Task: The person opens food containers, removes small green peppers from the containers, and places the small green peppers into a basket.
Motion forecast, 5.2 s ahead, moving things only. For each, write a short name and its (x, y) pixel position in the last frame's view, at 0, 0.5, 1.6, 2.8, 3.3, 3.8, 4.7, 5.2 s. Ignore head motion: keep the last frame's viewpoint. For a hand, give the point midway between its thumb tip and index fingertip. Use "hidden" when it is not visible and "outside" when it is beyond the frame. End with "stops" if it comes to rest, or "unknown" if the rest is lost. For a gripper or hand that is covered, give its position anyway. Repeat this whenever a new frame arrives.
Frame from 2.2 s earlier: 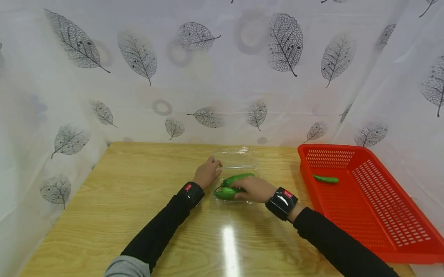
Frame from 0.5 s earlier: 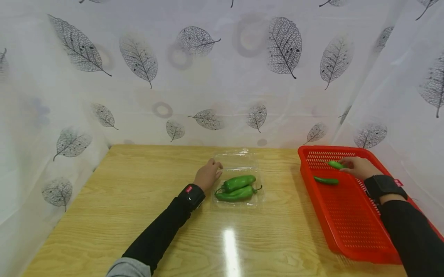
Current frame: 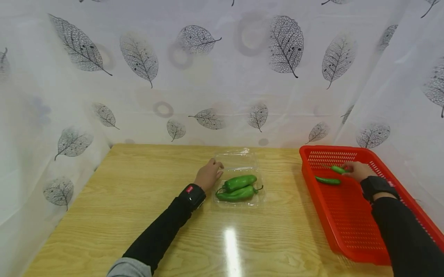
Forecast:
slender green chili pepper: (342, 172) hidden (349, 183) (353, 188) stops

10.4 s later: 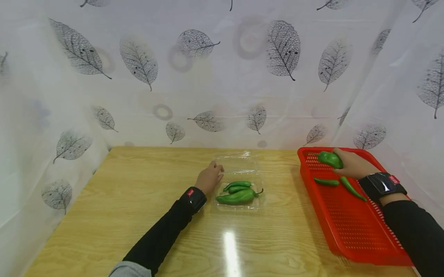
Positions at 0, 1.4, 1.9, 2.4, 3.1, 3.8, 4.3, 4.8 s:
large plump green pepper: (332, 160) (356, 197) (354, 203) (352, 204) (358, 213) stops
right hand: (332, 166) (354, 201) (353, 206) (353, 206) (345, 196) (297, 160) (256, 168) (236, 189)

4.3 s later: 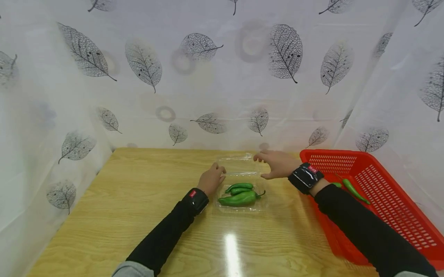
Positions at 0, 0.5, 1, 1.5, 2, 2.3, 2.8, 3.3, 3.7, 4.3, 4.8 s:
right hand: (258, 170) (238, 190) (236, 200) (236, 203) (235, 202) (235, 202) (235, 203) (234, 204) (234, 203) (235, 204) (233, 201)

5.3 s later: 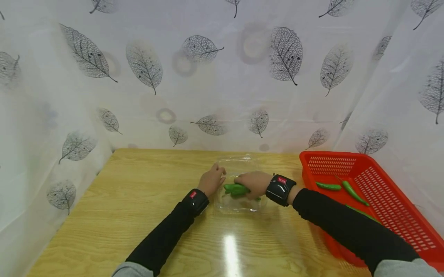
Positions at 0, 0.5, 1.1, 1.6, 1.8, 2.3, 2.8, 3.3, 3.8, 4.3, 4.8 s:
long tapered green pepper: (240, 190) (257, 169) (300, 157) (330, 164) (338, 173) (340, 187) (336, 190) stops
right hand: (242, 193) (262, 173) (302, 163) (329, 171) (335, 178) (339, 191) (338, 195) (336, 196) (336, 196) (337, 196) (340, 196)

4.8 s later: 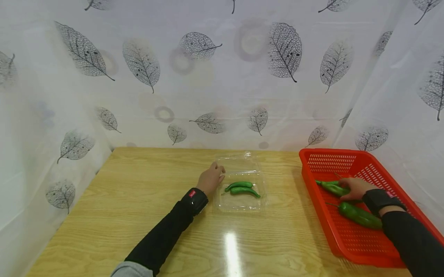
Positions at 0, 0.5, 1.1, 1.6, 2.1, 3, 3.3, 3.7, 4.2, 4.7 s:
small curved green pepper: (245, 190) (245, 190) (245, 190) (245, 190) (245, 190) (240, 195) stops
right hand: (340, 194) (343, 187) (316, 163) (267, 175) (243, 190) (239, 199) (238, 200) (237, 202) (240, 200) (240, 200)

